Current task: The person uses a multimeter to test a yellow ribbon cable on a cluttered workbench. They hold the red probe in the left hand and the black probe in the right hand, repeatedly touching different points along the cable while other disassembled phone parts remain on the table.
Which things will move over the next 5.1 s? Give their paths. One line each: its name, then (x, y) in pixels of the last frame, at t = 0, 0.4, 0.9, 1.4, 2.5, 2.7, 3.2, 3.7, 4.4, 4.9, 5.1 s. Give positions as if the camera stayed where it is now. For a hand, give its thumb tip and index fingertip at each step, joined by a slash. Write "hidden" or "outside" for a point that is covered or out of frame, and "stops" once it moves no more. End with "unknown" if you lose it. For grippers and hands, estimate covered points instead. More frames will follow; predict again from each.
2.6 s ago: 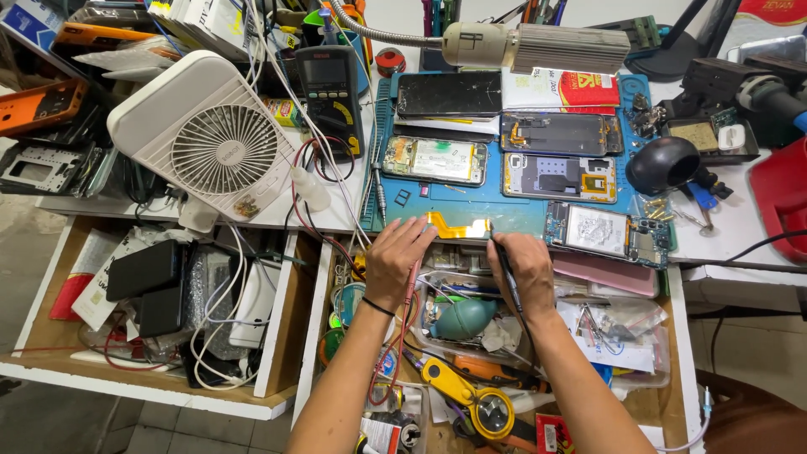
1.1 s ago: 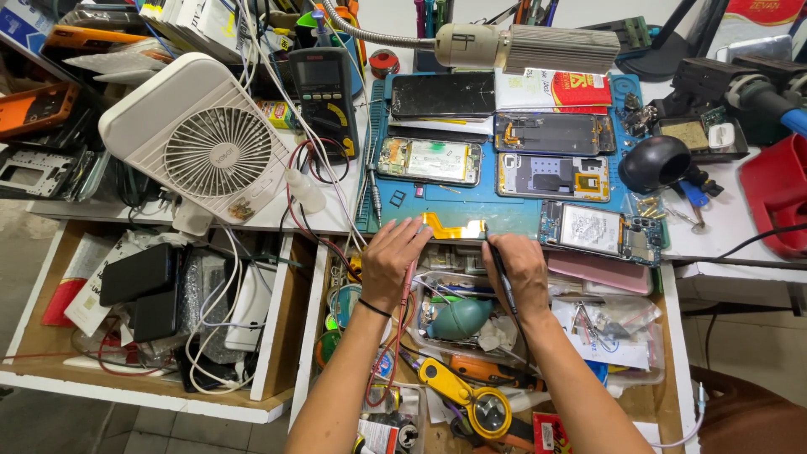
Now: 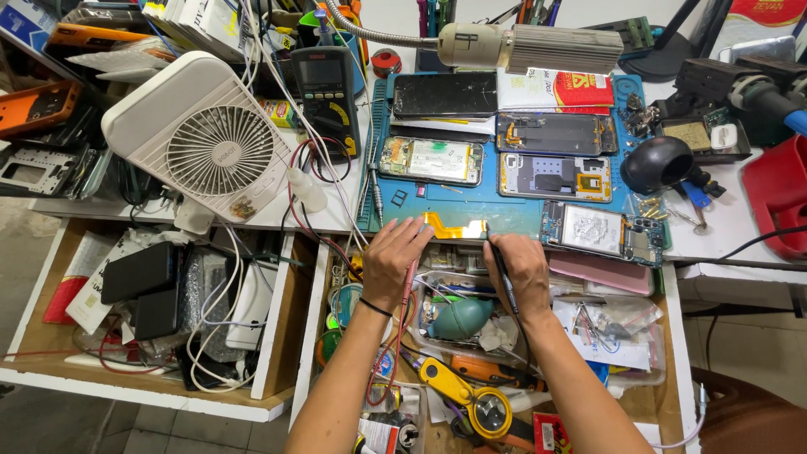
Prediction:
red multimeter probe: (410, 275) (407, 269) (388, 237) (390, 229) stops
black multimeter probe: (502, 269) (508, 272) (468, 273) (469, 272) (469, 271) (469, 271) (470, 271) (498, 264) (520, 254) stops
left hand: (422, 241)/(434, 229) (422, 238)/(432, 227) (422, 225)/(417, 216) stops
right hand: (490, 245)/(490, 248) (496, 245)/(492, 237) (451, 251)/(441, 242) (452, 251)/(441, 242) (452, 250)/(443, 242) (452, 250)/(443, 242) (453, 251)/(442, 241) (482, 244)/(473, 233) (496, 232)/(492, 235) stops

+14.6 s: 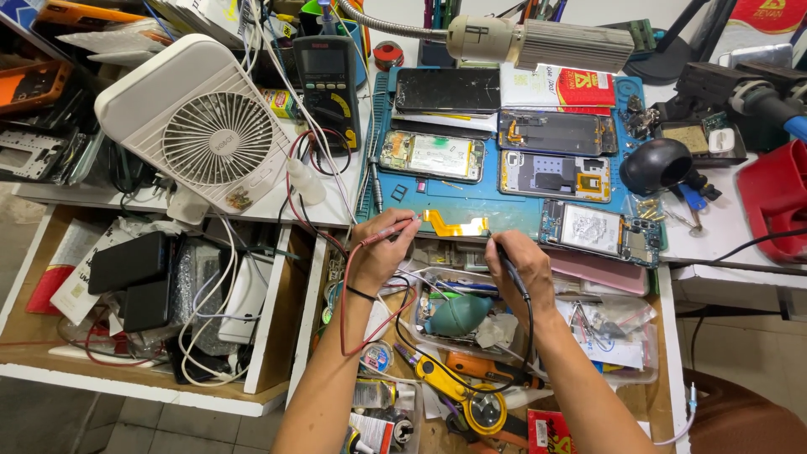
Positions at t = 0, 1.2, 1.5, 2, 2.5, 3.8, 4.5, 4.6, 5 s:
black multimeter probe: (509, 266) (529, 271) (526, 268) (526, 269) (528, 269) (465, 263) stops
yellow ribbon cable: (454, 228) (454, 228) (454, 228) (454, 228) (454, 228) (435, 217) stops
right hand: (490, 241)/(488, 244) (506, 242)/(501, 242) (502, 243)/(499, 243) (501, 242)/(497, 243) (502, 241)/(498, 243) (447, 240)/(438, 233) stops

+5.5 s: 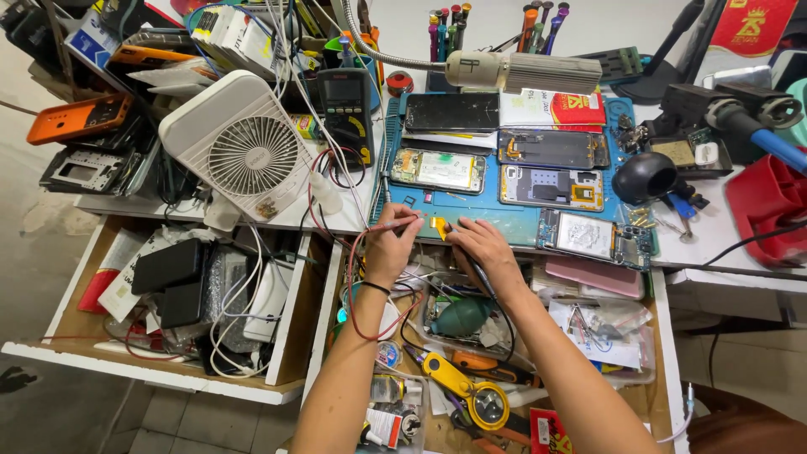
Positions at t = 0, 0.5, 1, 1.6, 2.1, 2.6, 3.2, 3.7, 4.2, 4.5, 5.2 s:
black multimeter probe: (473, 262) (472, 263) (475, 266) (476, 267) (508, 252) (521, 252) (532, 252) stops
yellow ribbon cable: (443, 228) (441, 228) (442, 229) (443, 229) (458, 234) stops
right hand: (455, 247)/(448, 239) (455, 246)/(447, 241) (454, 247)/(447, 241) (455, 246)/(447, 241) (490, 228)/(485, 207) (499, 229)/(499, 222) (499, 237)/(497, 234) stops

